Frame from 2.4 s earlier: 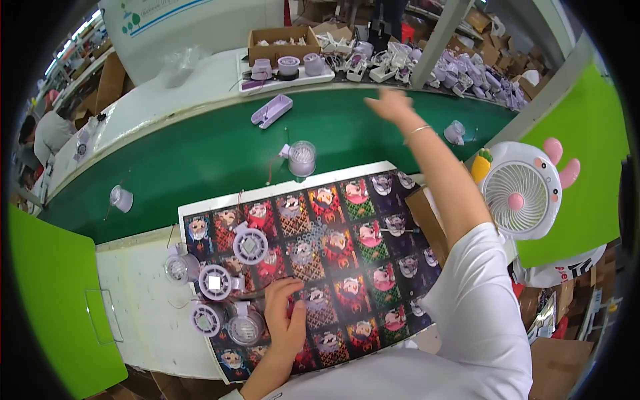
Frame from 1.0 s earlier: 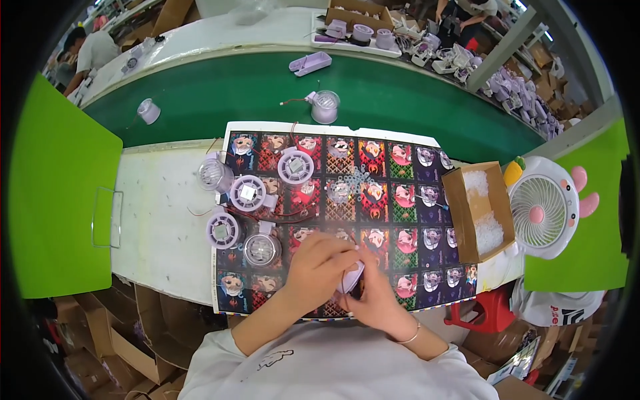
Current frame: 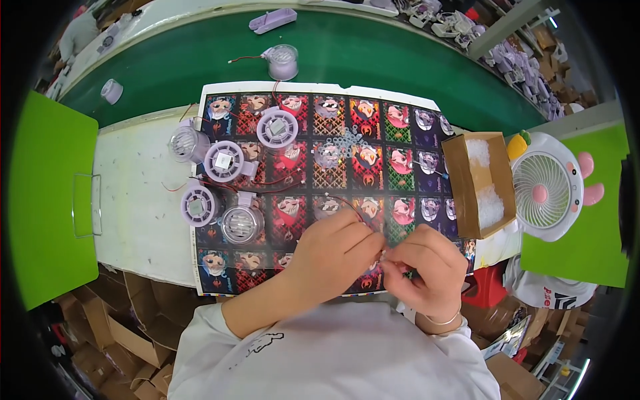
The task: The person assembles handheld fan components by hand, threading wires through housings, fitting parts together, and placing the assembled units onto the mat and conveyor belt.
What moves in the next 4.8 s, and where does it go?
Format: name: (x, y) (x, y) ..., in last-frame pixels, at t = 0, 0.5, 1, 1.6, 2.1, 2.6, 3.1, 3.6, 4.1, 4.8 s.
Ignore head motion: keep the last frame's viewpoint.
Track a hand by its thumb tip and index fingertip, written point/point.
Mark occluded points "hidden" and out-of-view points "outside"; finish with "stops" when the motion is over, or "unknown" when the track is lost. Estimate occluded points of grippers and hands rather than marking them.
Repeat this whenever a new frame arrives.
lilac fan head with wires: (368, 266) (366, 249) (364, 234) (364, 238) (366, 236) (365, 237) (361, 239) (359, 241) (350, 236) hidden
thin metal hook tool with blue handle: (438, 173) (438, 173) (438, 173) (438, 173) (378, 224) (372, 223) (372, 215) (390, 212) (415, 196) (415, 196)
left hand: (372, 256)/(377, 242) (371, 256)/(389, 234) (362, 229)/(369, 208) (356, 223)/(371, 199) (356, 224)/(369, 200) (356, 221)/(368, 202) (355, 221)/(364, 204) (355, 221)/(368, 209) (332, 227)/(348, 204) (361, 240)/(369, 229)
right hand: (389, 261)/(391, 255) (397, 256)/(400, 249) (415, 205)/(402, 205) (382, 221)/(373, 212) (388, 233)/(391, 230) (381, 236)/(376, 222) (391, 227)/(383, 220) (404, 207)/(398, 207) (376, 250)/(364, 216) (391, 208)/(390, 200)

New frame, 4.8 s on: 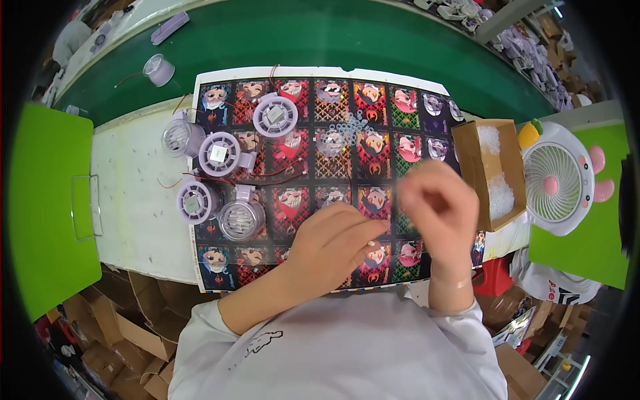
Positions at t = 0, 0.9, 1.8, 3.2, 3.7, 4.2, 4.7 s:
left hand: (370, 235)/(379, 223) (365, 219)/(374, 203) (361, 210)/(374, 188) (358, 208)/(373, 191) (348, 207)/(363, 192) (355, 207)/(367, 189) (356, 209)/(371, 189)
right hand: (403, 200)/(402, 192) (421, 209)/(417, 209) (377, 211)/(374, 202) (373, 207)/(371, 203) (364, 211)/(366, 206) (363, 212)/(366, 202) (372, 212)/(371, 203)

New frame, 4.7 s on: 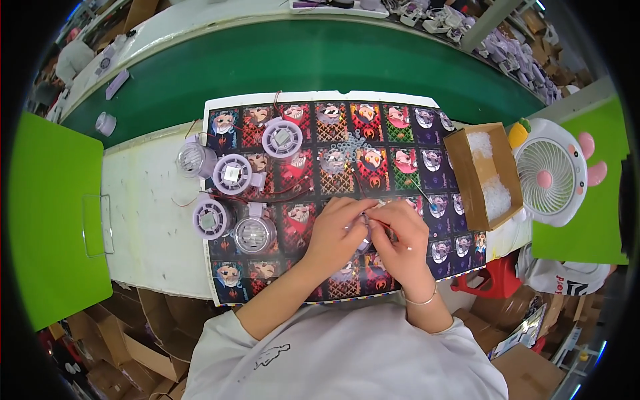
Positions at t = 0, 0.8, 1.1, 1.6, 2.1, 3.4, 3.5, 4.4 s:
lilac fan head with wires: (363, 236) (359, 231) (359, 233) (362, 228) (363, 229) (381, 60) (364, 58) (327, 58)
lilac fan head with wires: (282, 138) (282, 138) (282, 138) (282, 138) (282, 138) (282, 138) (282, 138) (345, 246)
thin metal hook tool with blue handle: (423, 194) (408, 192) (369, 215) (377, 222) (374, 218) hidden hidden (389, 153)
left hand: (359, 221)/(371, 202) (363, 221)/(372, 200) (367, 224)/(370, 200) (360, 223)/(371, 201) (362, 219)/(369, 200) (358, 217)/(364, 203) (355, 215)/(362, 206) (347, 237)/(354, 214)
right hand: (373, 222)/(372, 213) (411, 197)/(413, 195) (372, 219)/(373, 215) (387, 227)/(385, 223) (382, 225)/(380, 217) (383, 68)/(399, 52) (364, 70)/(377, 45) (387, 150)/(381, 141)

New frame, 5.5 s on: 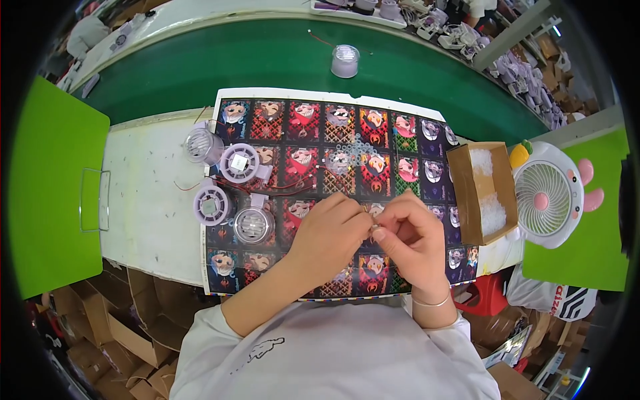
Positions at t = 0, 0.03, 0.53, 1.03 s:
left hand: (366, 234)/(367, 227) (366, 234)/(367, 227) (368, 237)/(368, 225) (349, 223)/(359, 208)
right hand: (375, 231)/(376, 224) (376, 232)/(377, 224) (384, 228)/(384, 224) (397, 205)/(388, 208)

